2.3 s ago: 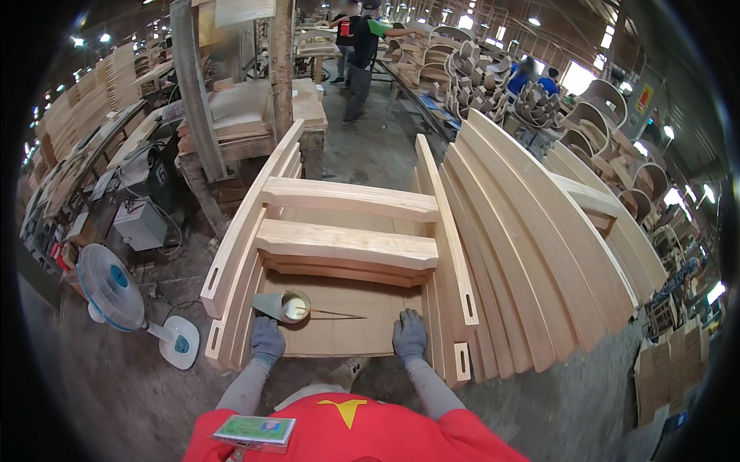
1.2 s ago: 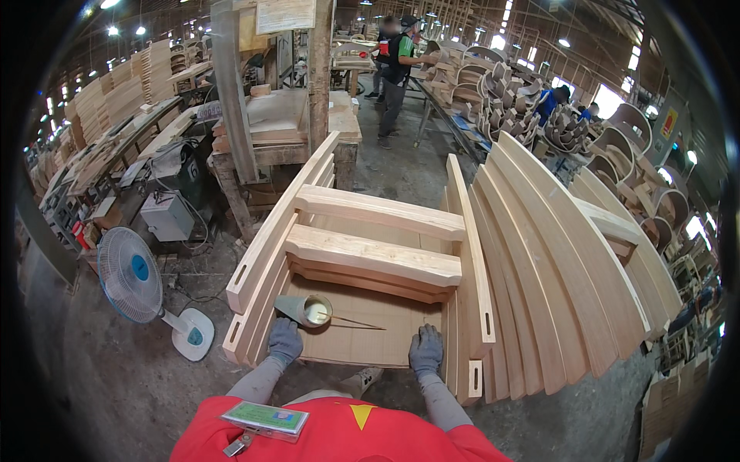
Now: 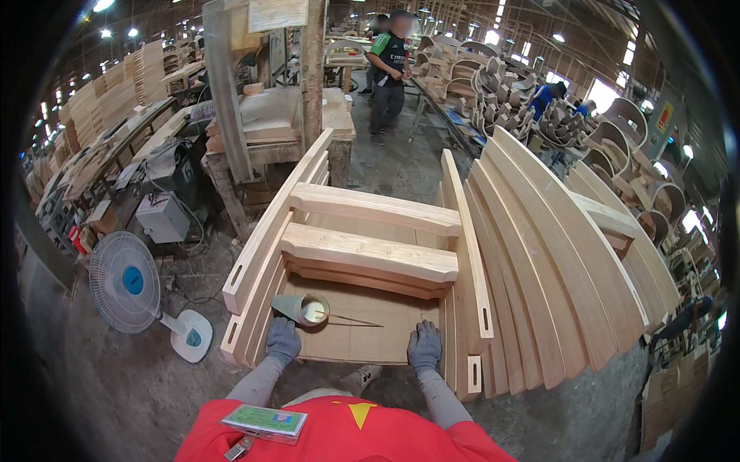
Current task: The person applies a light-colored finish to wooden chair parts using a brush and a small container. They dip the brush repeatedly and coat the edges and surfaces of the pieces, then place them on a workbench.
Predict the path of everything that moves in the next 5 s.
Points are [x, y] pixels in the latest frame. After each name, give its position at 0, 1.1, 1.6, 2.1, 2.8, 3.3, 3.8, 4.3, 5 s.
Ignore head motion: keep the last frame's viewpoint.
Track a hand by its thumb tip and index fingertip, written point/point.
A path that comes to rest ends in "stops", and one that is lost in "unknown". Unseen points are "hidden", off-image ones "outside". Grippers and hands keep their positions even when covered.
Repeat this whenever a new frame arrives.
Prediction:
left hand: [296, 330]/[293, 325] [297, 330]/[293, 325] [297, 329]/[293, 325] [296, 330]/[292, 323] [414, 363]/[425, 355] [486, 417]/[514, 395] [512, 368]/[522, 356] [478, 406]/[508, 386] outside
right hand: [414, 331]/[419, 323] [415, 332]/[419, 323] [416, 331]/[420, 322] [415, 331]/[420, 322] [425, 348]/[401, 343] [571, 381]/[549, 376] [542, 354]/[536, 329] [609, 375]/[613, 349] [694, 349]/[700, 320]

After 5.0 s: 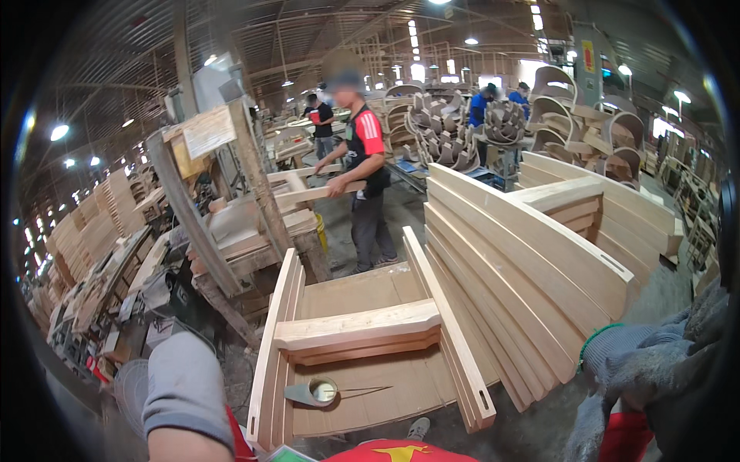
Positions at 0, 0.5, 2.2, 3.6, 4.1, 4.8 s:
right hand: [679, 287]/[674, 249] [686, 271]/[685, 231] unknown

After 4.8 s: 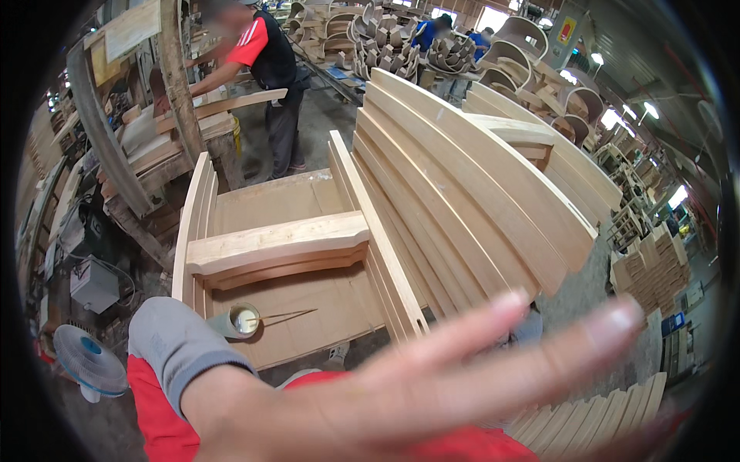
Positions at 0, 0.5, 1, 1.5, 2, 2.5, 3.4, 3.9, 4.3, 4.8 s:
right hand: [507, 310]/[512, 311] [509, 308]/[521, 293] [508, 307]/[515, 301] [508, 307]/[516, 298] [510, 308]/[515, 303] [509, 308]/[515, 304] [508, 305]/[514, 303] [509, 307]/[514, 300] [507, 306]/[515, 299] [497, 333]/[508, 310]

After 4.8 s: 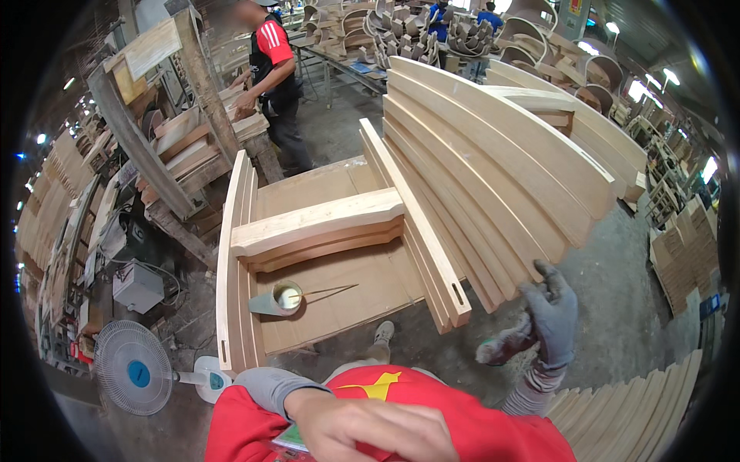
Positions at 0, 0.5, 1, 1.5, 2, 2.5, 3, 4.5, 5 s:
H-shaped wooden chair frame: [318, 219] [318, 219] [318, 219] [318, 219] [318, 219] [318, 219] [318, 219] [305, 219] [294, 198]
left hand: outside [383, 358]/[395, 359] [365, 286]/[377, 282] [347, 267]/[372, 259] [394, 283]/[413, 283] [383, 242]/[392, 233] [448, 231]/[452, 228] [251, 373]/[239, 368] [222, 334]/[212, 327]
right hand: [526, 287]/[536, 266] [480, 217]/[476, 208] [450, 216]/[442, 210] [395, 288]/[401, 270] [373, 315]/[375, 303] [379, 305]/[386, 303] [404, 275]/[417, 276] [454, 263]/[458, 253] [425, 208]/[428, 203]

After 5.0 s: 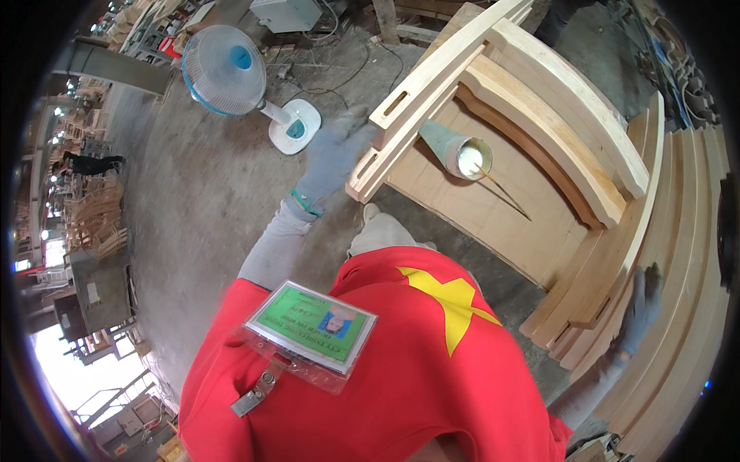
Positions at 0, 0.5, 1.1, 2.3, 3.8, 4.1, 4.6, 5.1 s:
H-shaped wooden chair frame: [578, 95] [578, 95] [578, 95] [572, 90] [583, 107] [583, 113] [592, 115] [591, 104]
thin wooden-handled brush: [503, 192] [503, 192] [513, 211] [448, 259] [504, 277] [518, 303] [588, 340] hidden
left hand: [370, 132]/[361, 110] [355, 174]/[350, 156] [332, 170]/[329, 153] [382, 176]/[391, 160] [372, 142]/[367, 115] [382, 128]/[375, 119] [386, 145]/[372, 135] [448, 182]/[435, 158]
right hand: [642, 274]/[645, 270] [487, 244]/[484, 233] [491, 206]/[493, 197] [434, 231]/[442, 223] [484, 257]/[491, 257] [501, 286]/[504, 284] [584, 330]/[578, 322] [592, 312]/[599, 292]

